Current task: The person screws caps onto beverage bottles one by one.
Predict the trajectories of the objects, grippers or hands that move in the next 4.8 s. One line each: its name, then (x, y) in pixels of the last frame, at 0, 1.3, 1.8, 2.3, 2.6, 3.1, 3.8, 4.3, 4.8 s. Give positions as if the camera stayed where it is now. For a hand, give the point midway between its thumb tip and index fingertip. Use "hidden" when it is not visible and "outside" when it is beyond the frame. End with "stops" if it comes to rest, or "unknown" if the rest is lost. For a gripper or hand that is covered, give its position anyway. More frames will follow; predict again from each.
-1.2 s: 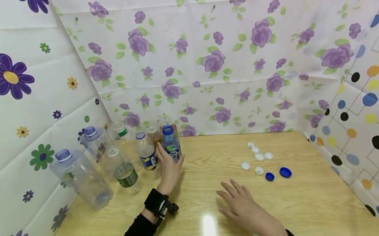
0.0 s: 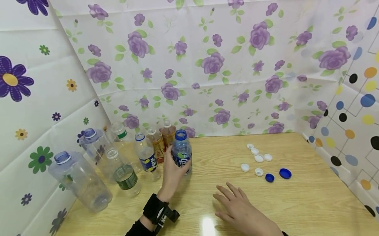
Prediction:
blue-tinted wide-mouth bottle: (182, 153) (216, 185) stops
large blue bottle cap: (285, 174) (285, 174) (285, 174) (284, 172) (284, 172) (283, 172) (280, 167) (252, 155) (237, 161)
left hand: (180, 152) (213, 178) (216, 181) stops
right hand: (211, 201) (223, 203) (224, 190) (260, 167) (273, 167) (274, 170) (269, 165) (244, 154) (232, 162)

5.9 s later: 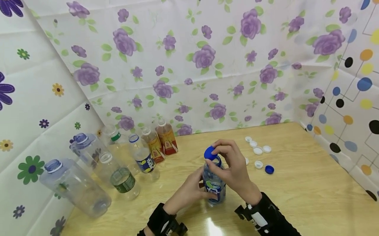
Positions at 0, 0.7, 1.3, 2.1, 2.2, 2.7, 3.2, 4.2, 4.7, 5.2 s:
large blue bottle cap: (211, 153) (213, 158) (213, 159) stops
right hand: (208, 156) (210, 160) (212, 161) (213, 160) (212, 161) stops

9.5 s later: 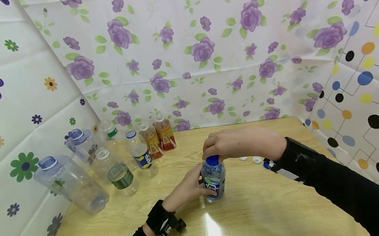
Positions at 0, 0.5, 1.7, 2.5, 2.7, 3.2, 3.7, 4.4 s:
blue-tinted wide-mouth bottle: (213, 179) (213, 180) (213, 178) (213, 179) (213, 178) (203, 141) (200, 131) (200, 132)
large blue bottle cap: (212, 159) (211, 160) (213, 157) (213, 157) (213, 156) (202, 121) (199, 110) (198, 112)
left hand: (213, 174) (214, 174) (213, 175) (213, 176) (213, 175) (202, 142) (198, 131) (194, 134)
right hand: (209, 161) (208, 160) (225, 162) (233, 176) (234, 176) (234, 176) (232, 178) (232, 179)

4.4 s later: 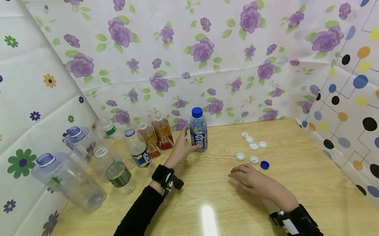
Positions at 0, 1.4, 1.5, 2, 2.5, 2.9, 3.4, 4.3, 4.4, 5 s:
clear bottle with blue and yellow label: (139, 153) (139, 152) (141, 151) (139, 151) (152, 149) (186, 152) (210, 177) stops
left hand: (192, 134) (137, 147) (138, 146) (136, 146) (149, 144) (185, 150) (211, 168) (211, 171) stops
right hand: (229, 178) (228, 182) (228, 182) (229, 183) (229, 183) (229, 182) (229, 183) (246, 166) (252, 163) (258, 164)

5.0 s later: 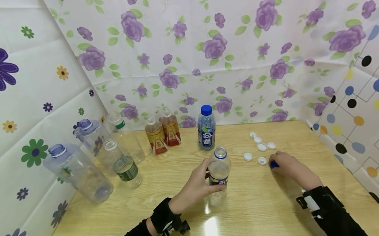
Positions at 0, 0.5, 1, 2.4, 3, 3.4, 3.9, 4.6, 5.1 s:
small blue bottle cap: (274, 165) (263, 158) (242, 148) (220, 150) stops
right hand: (266, 165) (255, 158) (236, 148) (220, 151) (218, 147) (218, 152) (215, 153) stops

